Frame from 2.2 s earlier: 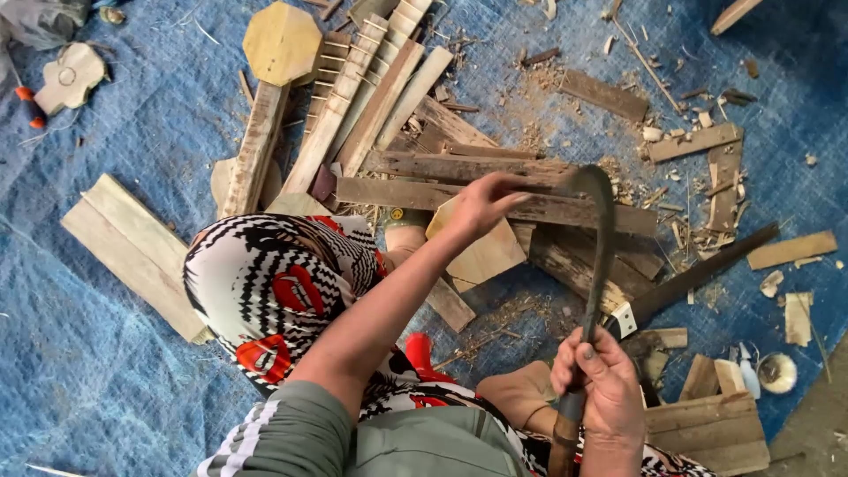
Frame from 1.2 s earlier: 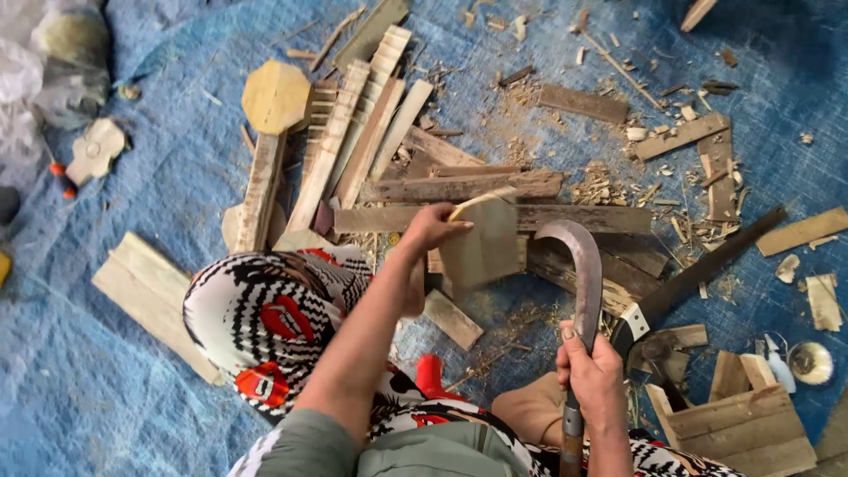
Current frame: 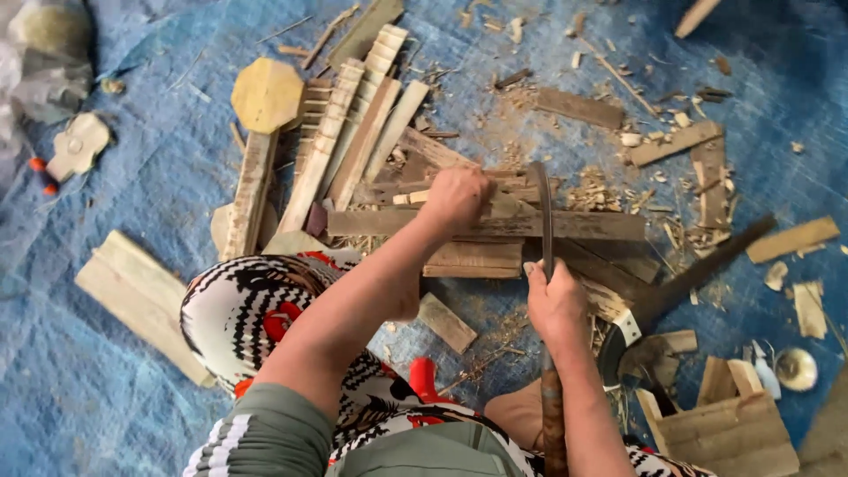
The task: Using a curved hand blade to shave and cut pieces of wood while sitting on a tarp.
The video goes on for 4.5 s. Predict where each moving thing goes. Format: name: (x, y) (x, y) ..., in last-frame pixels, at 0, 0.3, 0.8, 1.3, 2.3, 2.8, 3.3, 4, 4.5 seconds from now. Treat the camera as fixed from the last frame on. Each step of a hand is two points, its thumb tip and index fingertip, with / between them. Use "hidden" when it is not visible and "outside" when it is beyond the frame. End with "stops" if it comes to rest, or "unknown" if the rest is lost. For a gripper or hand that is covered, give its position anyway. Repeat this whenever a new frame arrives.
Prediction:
curved billhook blade with wooden handle: (549, 285) (544, 265) (535, 271) (540, 269) (545, 266) (536, 270) (560, 259) (565, 258) (538, 271)
pale angular wooden board: (470, 201) (460, 206) (466, 224) (468, 224) (471, 216) (463, 215) (468, 213) (473, 213) (466, 210)
right hand: (538, 261)/(538, 276) (533, 246)/(531, 258) (526, 254)/(520, 266) (517, 260)/(525, 274) (534, 252)/(527, 266) (517, 255)/(510, 263) (536, 249)/(541, 271) (538, 257)/(538, 263) (516, 258)/(510, 263)

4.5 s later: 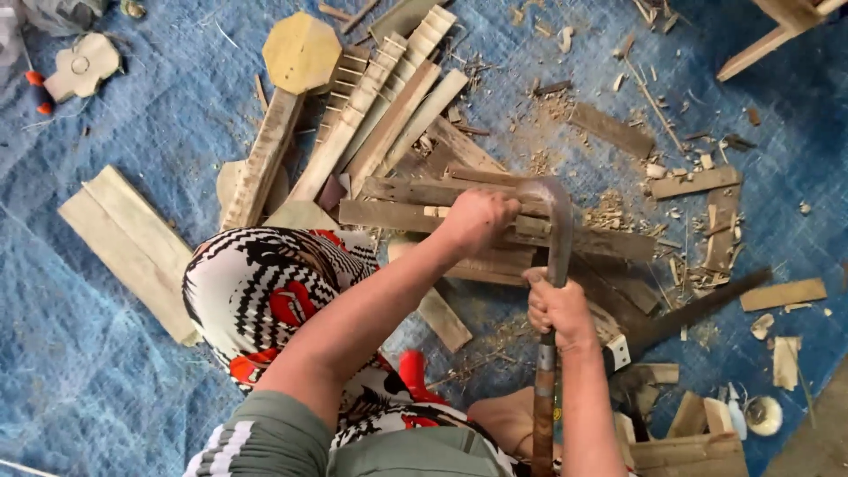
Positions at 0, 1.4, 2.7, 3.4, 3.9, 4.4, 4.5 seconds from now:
curved billhook blade with wooden handle: (555, 291) (608, 285) (547, 282) (556, 290) (551, 284) (550, 290) (551, 271)
right hand: (534, 275)/(527, 279) (572, 279)/(571, 270) (539, 269)/(545, 267) (544, 271)/(550, 270) (533, 262)/(526, 261) (545, 256)/(539, 283) (540, 259)/(538, 270)

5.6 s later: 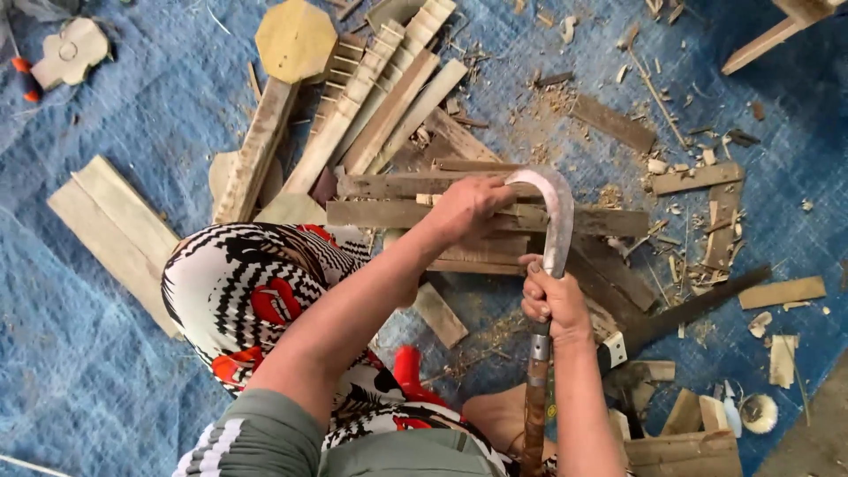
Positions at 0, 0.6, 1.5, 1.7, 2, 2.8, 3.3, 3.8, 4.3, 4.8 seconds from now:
curved billhook blade with wooden handle: (551, 285) (551, 276) (557, 285) (555, 282) (626, 285) (544, 308) (557, 350) (583, 362) (608, 364) (552, 338)
pale angular wooden board: (482, 208) (487, 209) (491, 211) (483, 206) (489, 201) (487, 237) (485, 287) (484, 298) (529, 236) (496, 215)
left hand: (511, 225)/(503, 204) (521, 228)/(511, 207) (514, 233)/(514, 214) (520, 233)/(516, 205) (512, 213)/(507, 193) (511, 230)/(496, 236) (471, 279)/(492, 232) (485, 281)/(483, 277) (503, 228)/(507, 216) (472, 209)/(473, 184)
right hand: (532, 263)/(522, 260) (535, 258)/(529, 275) (548, 270)/(540, 282) (534, 264)/(529, 278) (592, 270)/(590, 260) (527, 295)/(523, 297) (545, 331)/(539, 331) (572, 332)/(564, 335) (594, 344)/(585, 344) (534, 315)/(540, 298)

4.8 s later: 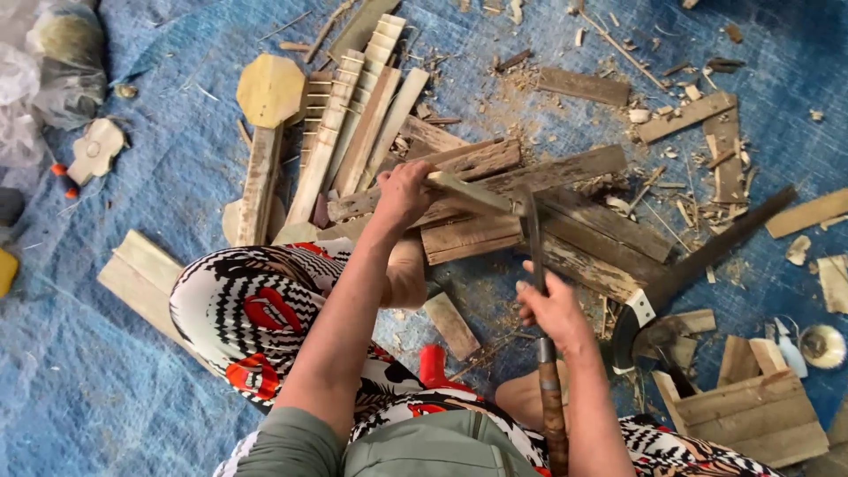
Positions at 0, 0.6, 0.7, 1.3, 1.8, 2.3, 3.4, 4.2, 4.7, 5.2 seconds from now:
curved billhook blade with wooden handle: (542, 305) (534, 279) (538, 274) (516, 252) (529, 244) (520, 232) (523, 246) (527, 231) (517, 242) (526, 248)
pale angular wooden board: (466, 196) (469, 187) (466, 182) (441, 198) (461, 179) (457, 176) (456, 177) (447, 168) (436, 162) (448, 173)
left hand: (443, 195)/(438, 172) (454, 180)/(461, 168) (456, 187)/(454, 175) (475, 189)/(466, 189) (476, 175)/(476, 181) (477, 165)/(477, 175) (481, 176)/(483, 182) (467, 162)/(468, 169) (472, 157)/(471, 160) (488, 180)/(483, 181)
right hand: (519, 284)/(525, 268) (522, 285)/(522, 269) (527, 278)/(524, 263) (502, 252)/(498, 258) (515, 232)/(517, 238) (500, 223)/(505, 238) (514, 226)/(507, 241) (507, 225)/(506, 247) (502, 236)/(496, 243) (509, 250)/(519, 255)

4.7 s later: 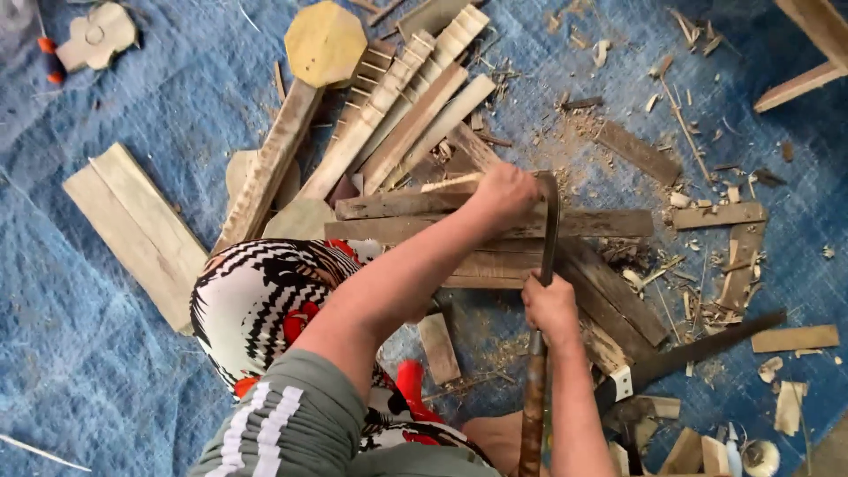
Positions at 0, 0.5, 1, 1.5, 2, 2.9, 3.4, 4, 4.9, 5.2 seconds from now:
curved billhook blade with wooden handle: (545, 289) (549, 296) (547, 302) (546, 303) (544, 305) (544, 326) (547, 319) (550, 332) (566, 341) (565, 350)
pale angular wooden board: (485, 188) (491, 202) (494, 198) (492, 199) (491, 194) (495, 194) (502, 187) (507, 203) (516, 221) (517, 227)
long flat dark plank: (490, 227) (490, 227) (490, 227) (490, 227) (490, 227) (490, 227) (490, 227) (490, 227) (490, 227) (509, 220)
thick rough weathered plank: (435, 203) (435, 203) (435, 203) (435, 203) (435, 203) (435, 203) (435, 203) (435, 203) (466, 185) (461, 191)
left hand: (524, 193)/(521, 196) (531, 220)/(525, 220) (531, 211)/(525, 211) (531, 213)/(516, 212) (527, 206)/(510, 211) (522, 209)/(507, 206) (524, 225)/(519, 191) (521, 206)/(516, 210) (442, 202)/(458, 173) (452, 238)/(482, 171)
right hand: (531, 280)/(522, 285) (532, 294)/(537, 300) (521, 311)/(530, 320) (514, 337)/(529, 347) (514, 343)/(526, 342) (517, 360)/(527, 357) (521, 357)/(527, 350) (515, 353)/(544, 360) (538, 358)/(548, 360) (536, 365)/(545, 365)

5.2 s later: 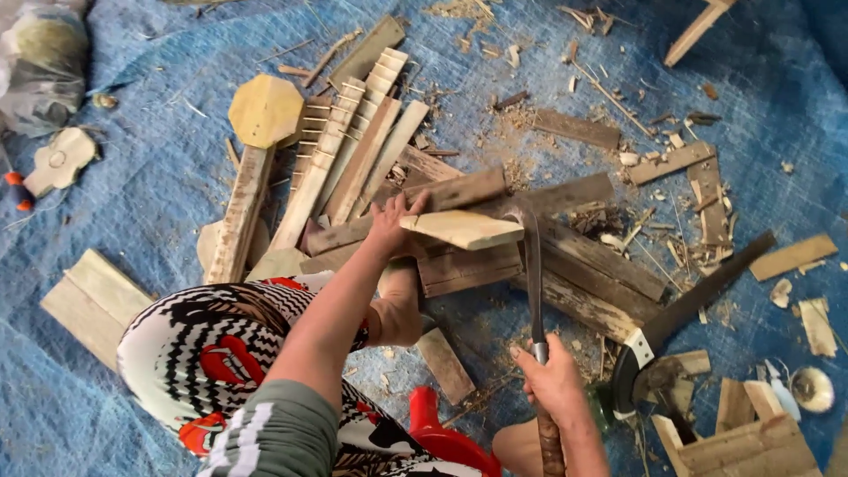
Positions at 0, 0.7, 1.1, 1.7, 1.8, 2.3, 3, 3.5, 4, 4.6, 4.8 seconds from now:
curved billhook blade with wooden handle: (538, 331) (578, 345) (587, 350) (562, 337) (558, 333) (585, 327) (558, 315) stops
pale angular wooden board: (464, 229) (514, 239) (523, 249) (488, 213) (486, 219) (484, 222) (482, 221) stops
long flat dark plank: (457, 225) (514, 250) (531, 252) stops
thick rough weathered plank: (408, 211) (466, 215) (506, 218) stops
left hand: (417, 258)/(426, 189) (469, 264)/(495, 206) (466, 199)/(470, 179) (518, 223)/(511, 215) (543, 241)/(513, 218) (510, 230)/(500, 230) (514, 226)/(503, 230) (510, 213)/(503, 217) (507, 218)/(502, 223) (508, 211)/(504, 219) (509, 217)/(500, 226)
right hand: (514, 353)/(524, 352) (549, 369)/(556, 370) (556, 374)/(564, 375) (543, 361)/(552, 362) (540, 359)/(553, 358) (554, 346)/(573, 345) (535, 337)/(551, 338) (533, 338)/(537, 333) (533, 343)/(549, 343) (530, 339)/(547, 339) (530, 344)/(540, 340)

